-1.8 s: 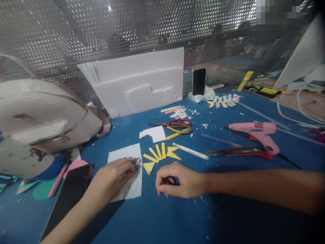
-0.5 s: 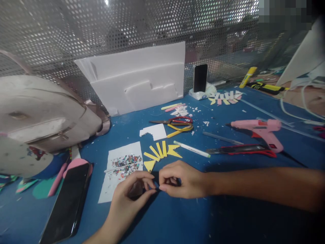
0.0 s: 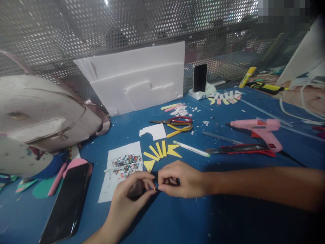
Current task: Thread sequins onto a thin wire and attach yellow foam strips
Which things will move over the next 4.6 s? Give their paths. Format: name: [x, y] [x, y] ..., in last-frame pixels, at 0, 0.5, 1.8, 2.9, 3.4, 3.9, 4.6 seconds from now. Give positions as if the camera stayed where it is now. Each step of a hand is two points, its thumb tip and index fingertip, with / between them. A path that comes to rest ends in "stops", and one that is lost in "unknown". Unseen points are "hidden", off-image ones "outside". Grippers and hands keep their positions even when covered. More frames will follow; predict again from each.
thin wire strung with sequins: [158, 190] hidden [160, 186] [172, 176] [167, 184] [168, 193] [169, 195]
tiny red sequin: [155, 190] hidden hidden hidden [165, 190] [165, 193] [166, 195]
left hand: [154, 189]/[154, 181] [156, 192]/[155, 184] [151, 184]/[150, 184] [174, 202]/[176, 209] [162, 190]/[161, 189] [163, 192]/[161, 192] [163, 193]/[163, 191]
right hand: [161, 191]/[165, 192] [161, 191]/[160, 192] [162, 182]/[163, 185] [167, 165]/[170, 170] [167, 179]/[173, 184] [171, 190]/[174, 195] [172, 191]/[177, 197]

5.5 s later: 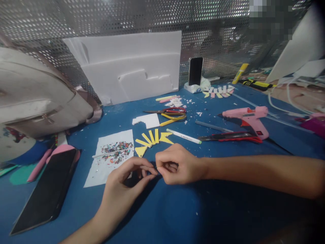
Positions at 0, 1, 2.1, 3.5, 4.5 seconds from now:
thin wire strung with sequins: [158, 174] [158, 174] hidden [157, 173] [165, 173]
left hand: [152, 174]/[152, 171] [151, 174]/[152, 171] [149, 171]/[150, 171] [157, 199]/[171, 202] [147, 179]/[154, 182]
right hand: [163, 171]/[168, 174] [164, 171]/[167, 175] [158, 174]/[156, 172] [157, 170]/[156, 169] [155, 178]/[152, 179]

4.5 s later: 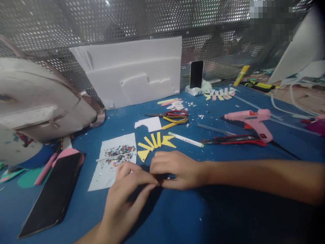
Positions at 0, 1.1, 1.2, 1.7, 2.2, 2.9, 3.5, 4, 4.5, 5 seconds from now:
thin wire strung with sequins: [168, 178] [158, 181] [158, 182] [158, 183] [157, 183] [157, 183] [158, 182] [157, 182] [159, 182] [161, 175]
left hand: [150, 183]/[157, 187] [132, 157]/[135, 157] [129, 155]/[130, 157] [126, 159]/[128, 162] [127, 159]/[129, 162] [124, 160]/[127, 164] [121, 159]/[122, 167] [131, 161]/[131, 165] [155, 213]/[153, 208] [156, 205]/[156, 210]
right hand: [157, 182]/[155, 183] [153, 174]/[157, 176] [153, 174]/[157, 177] [153, 176]/[157, 179] [153, 177]/[157, 179] [153, 177]/[157, 179] [154, 175]/[158, 178] [155, 174]/[157, 177] [156, 173]/[158, 176] [155, 170]/[158, 173]

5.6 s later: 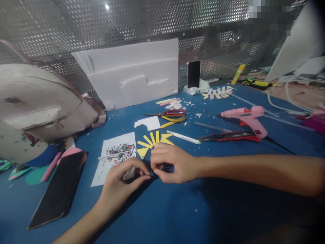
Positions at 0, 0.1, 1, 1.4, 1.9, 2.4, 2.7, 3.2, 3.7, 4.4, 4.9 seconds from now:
left hand: [148, 175]/[147, 175] [148, 175]/[146, 175] [146, 177]/[146, 176] [147, 178]/[148, 177] [146, 175]/[147, 174] [146, 175]/[147, 174] [146, 174]/[147, 174] [148, 176]/[150, 179] [147, 175]/[144, 179] [148, 196]/[158, 198] [146, 186]/[156, 190]
right hand: [158, 171]/[161, 174] [158, 173]/[161, 175] [156, 176]/[160, 179] [157, 175]/[162, 177] [156, 173]/[161, 176] [156, 172]/[161, 175] [156, 172]/[161, 176] [155, 175]/[160, 178] [151, 177]/[150, 176] [153, 165]/[153, 166] [150, 176]/[152, 177]

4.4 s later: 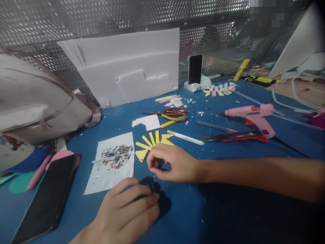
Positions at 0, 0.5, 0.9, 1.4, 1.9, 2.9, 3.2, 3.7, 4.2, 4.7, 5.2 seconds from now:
left hand: [149, 210]/[160, 210] [147, 196]/[157, 200] [143, 183]/[151, 190] [142, 179]/[148, 185] [126, 160]/[125, 161] [122, 158]/[125, 159] [125, 160]/[125, 161] [120, 157]/[121, 159] [120, 161]/[120, 162] [120, 160]/[121, 161] [122, 160]/[123, 160]
right hand: [154, 170]/[154, 171] [150, 184]/[152, 184] [154, 182]/[153, 183] [150, 182]/[152, 180] [151, 175]/[153, 178] [151, 177]/[153, 180] stops

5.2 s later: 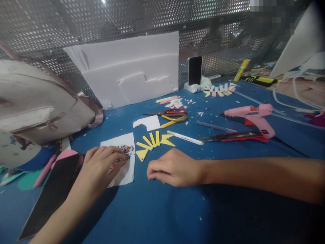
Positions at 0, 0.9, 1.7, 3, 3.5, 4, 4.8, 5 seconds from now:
left hand: [124, 160]/[125, 160] [125, 161]/[126, 161] [141, 178]/[140, 183] [145, 180]/[143, 182] stops
right hand: [152, 177]/[151, 179] [151, 177]/[152, 179] [153, 171]/[154, 173] [156, 177]/[158, 177] stops

